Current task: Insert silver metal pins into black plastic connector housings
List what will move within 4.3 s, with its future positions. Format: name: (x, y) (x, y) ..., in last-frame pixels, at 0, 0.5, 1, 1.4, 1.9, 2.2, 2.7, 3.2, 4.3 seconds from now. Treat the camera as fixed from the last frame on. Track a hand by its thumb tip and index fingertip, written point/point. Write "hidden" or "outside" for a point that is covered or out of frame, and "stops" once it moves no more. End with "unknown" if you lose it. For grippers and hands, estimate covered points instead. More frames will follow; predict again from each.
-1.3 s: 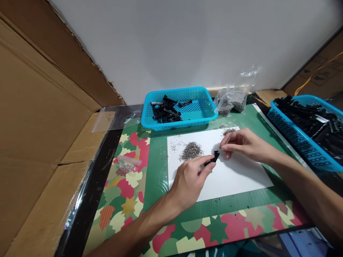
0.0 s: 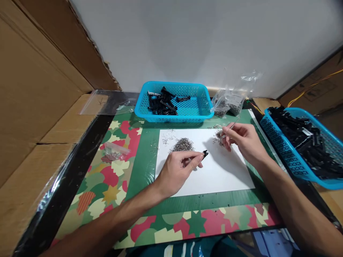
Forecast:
black plastic connector housing: (203, 156) (185, 136) (190, 139) (191, 140) (191, 141) (191, 140) (192, 141) stops
thin silver metal rod: (230, 127) (218, 138) (219, 137) (219, 137) (220, 142) (220, 145) (223, 139) (222, 140) (215, 141)
left hand: (202, 156)/(205, 161) (192, 149)/(198, 151) (196, 152)/(200, 155) (196, 153)/(201, 157) (197, 153)/(201, 158) (197, 153)/(201, 158) (198, 154)/(201, 158) (197, 154)/(201, 158) (201, 158)/(203, 159)
right hand: (221, 128)/(223, 138) (213, 140)/(214, 142) (213, 142)/(216, 146) (216, 143)/(218, 146) (216, 148)/(222, 155) (216, 152)/(216, 153) (216, 142)/(219, 148) (218, 147)/(219, 148) (207, 150)/(211, 154)

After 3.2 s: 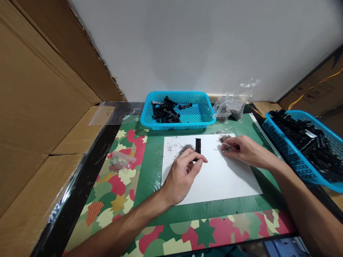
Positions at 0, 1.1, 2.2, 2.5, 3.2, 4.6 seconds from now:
black plastic connector housing: (198, 147) (199, 148) (200, 150) (200, 150) (183, 141) (184, 142)
left hand: (204, 160)/(208, 164) (208, 164)/(209, 164) (206, 163)/(208, 165) (204, 162)/(203, 149) (183, 146)/(188, 148) (191, 151)/(196, 153)
right hand: (223, 152)/(224, 153) (214, 156)/(217, 159) (210, 162)/(208, 164) (213, 160)/(212, 161) (225, 146)/(223, 146) (205, 156)/(202, 157)

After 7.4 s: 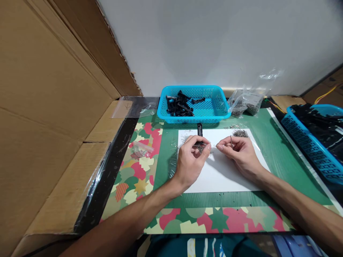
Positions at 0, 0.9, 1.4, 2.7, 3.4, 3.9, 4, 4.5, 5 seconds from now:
black plastic connector housing: (200, 133) (217, 139) (219, 139) (224, 146) (225, 155) (221, 158) stops
thin silver metal rod: (231, 141) hidden hidden (236, 155) (240, 140) (230, 144) stops
left hand: (211, 146)/(209, 146) (220, 151)/(216, 135) (220, 153)/(219, 135) (221, 157)/(217, 151) (218, 161)/(220, 156) (219, 162)/(223, 158) (219, 163)/(222, 157) (220, 163)/(222, 160) (221, 162)/(223, 162)
right hand: (217, 147)/(217, 148) (226, 151)/(221, 153) (227, 150)/(221, 153) (233, 147)/(224, 154) (230, 141)/(229, 152) (223, 145)/(226, 156) (223, 145)/(227, 157) (224, 146)/(228, 157) (225, 142)/(226, 155)

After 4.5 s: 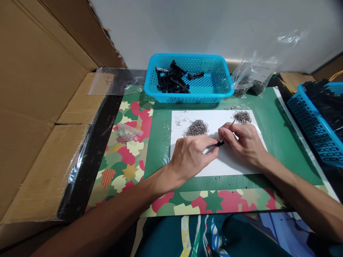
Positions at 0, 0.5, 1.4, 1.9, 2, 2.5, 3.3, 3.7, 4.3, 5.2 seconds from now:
black plastic connector housing: (217, 145) (219, 144) (215, 143) (215, 142) (215, 142) (217, 142) (220, 137) (221, 137) (219, 138) (217, 143)
thin silver metal rod: (230, 128) (230, 128) (227, 142) (226, 139) (225, 138) (224, 139) (225, 142) (221, 145) (227, 141) (230, 124)
right hand: (221, 129)/(225, 142) (223, 125)/(223, 139) (223, 144)/(217, 147) (221, 144)/(221, 149) (220, 144)/(224, 150) (221, 144)/(219, 149) (221, 144)/(218, 149) (222, 144)/(218, 149) (225, 141)/(221, 144) (219, 127)/(222, 139)

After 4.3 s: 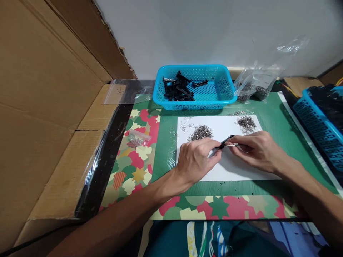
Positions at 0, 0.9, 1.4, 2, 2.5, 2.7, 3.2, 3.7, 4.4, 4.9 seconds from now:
thin silver metal rod: (232, 146) (234, 129) (231, 130) (234, 129) (240, 125) (235, 138) (230, 144) (230, 144) (230, 149) (231, 149)
right hand: (230, 146)/(226, 148) (224, 132)/(227, 143) (222, 134)/(225, 145) (226, 133)/(228, 146) (234, 127)/(237, 143) (229, 139)/(227, 145) (228, 148)/(227, 152) (227, 148)/(231, 155) (230, 150)/(228, 155) (233, 148)/(224, 149)

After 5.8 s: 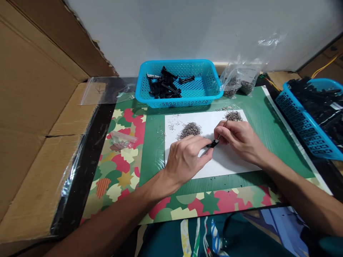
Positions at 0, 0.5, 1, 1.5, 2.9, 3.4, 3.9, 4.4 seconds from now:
black plastic connector housing: (213, 144) (212, 145) (212, 146) (218, 136) hidden hidden hidden hidden
thin silver metal rod: (223, 128) (219, 127) (220, 129) (255, 106) hidden hidden hidden hidden
left hand: (209, 148)/(213, 143) (209, 148)/(211, 148) (210, 148)/(210, 149) (208, 146)/(213, 139) (198, 136)/(208, 132) (193, 136)/(205, 137) (174, 128)/(185, 128) (161, 126)/(172, 124)
right hand: (215, 127)/(217, 140) (211, 130)/(215, 143) (212, 133)/(213, 144) (247, 107)/(238, 128) (332, 78)/(333, 75) outside (199, 83)/(196, 96) (175, 96)/(179, 96)

